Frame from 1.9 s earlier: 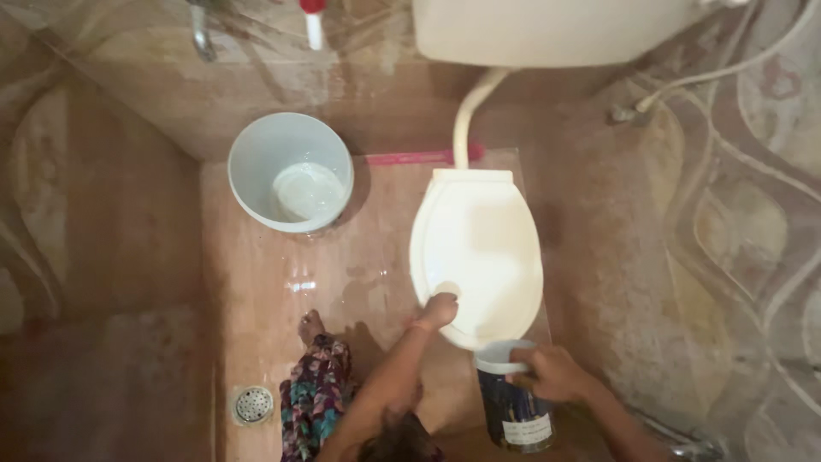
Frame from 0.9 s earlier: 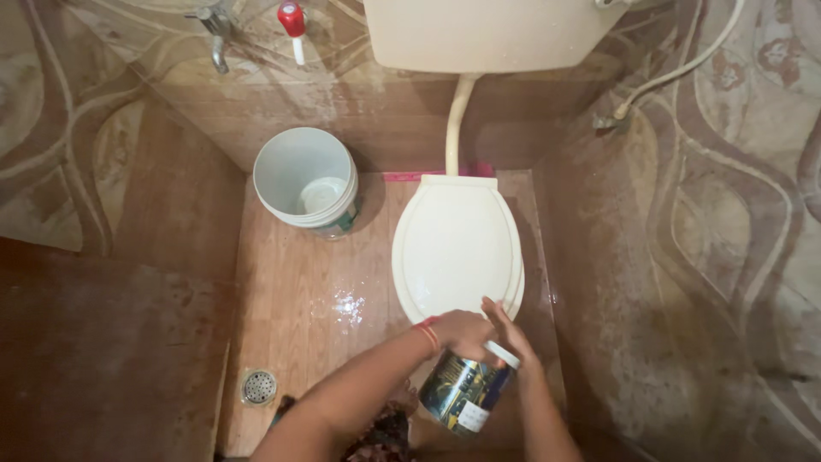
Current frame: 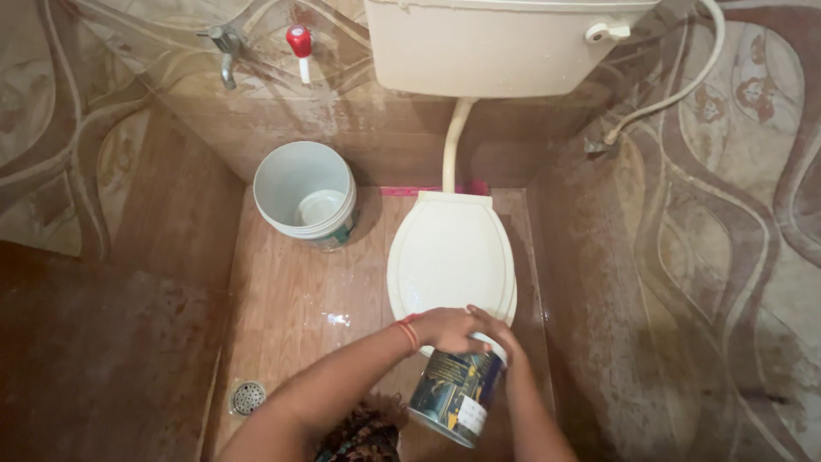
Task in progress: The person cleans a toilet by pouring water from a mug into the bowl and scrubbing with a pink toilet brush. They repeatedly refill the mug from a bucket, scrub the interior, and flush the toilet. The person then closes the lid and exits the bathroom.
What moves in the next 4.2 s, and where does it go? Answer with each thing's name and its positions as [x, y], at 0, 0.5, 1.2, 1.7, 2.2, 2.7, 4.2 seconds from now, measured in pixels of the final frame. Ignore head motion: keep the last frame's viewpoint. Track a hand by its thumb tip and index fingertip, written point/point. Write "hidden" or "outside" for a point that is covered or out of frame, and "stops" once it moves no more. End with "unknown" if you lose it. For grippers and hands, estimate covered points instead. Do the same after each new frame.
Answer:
dark printed plastic mug with pale interior: [457, 389] [442, 320] [477, 372] [530, 118] [584, 15] [460, 278] [459, 281]
white bucket with teal label: [307, 194] [307, 194] [307, 194] [307, 194] [307, 194] [307, 194] [305, 252]
left hand: [485, 350]/[486, 338] [439, 337]/[445, 322] [479, 293]/[483, 292] [442, 172]/[463, 182] [414, 201]/[423, 203] [391, 316]/[385, 298] [266, 304]/[284, 302]
right hand: [476, 308]/[469, 307] [462, 340]/[462, 306] [491, 383]/[494, 371] [581, 37]/[573, 48] [652, 35]/[621, 30] [457, 279]/[465, 274] [291, 298]/[296, 292]

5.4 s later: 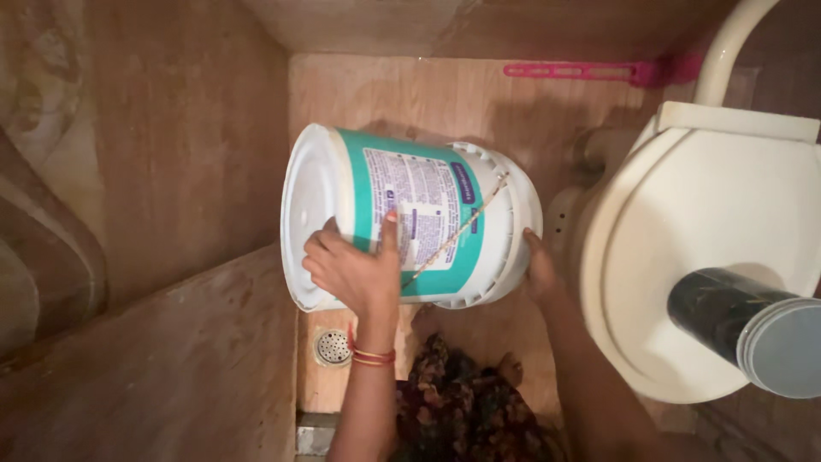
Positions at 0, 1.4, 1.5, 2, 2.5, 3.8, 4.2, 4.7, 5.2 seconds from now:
white bucket with teal label: [410, 221] [446, 88] stops
left hand: [391, 215]/[329, 224] [455, 303]/[443, 284] [476, 326]/[465, 301] [680, 440]/[651, 383] outside outside outside unknown
right hand: [527, 231]/[517, 231] [494, 306]/[494, 284] [522, 338]/[525, 312] [742, 454]/[766, 414] outside outside/[775, 452] outside unknown

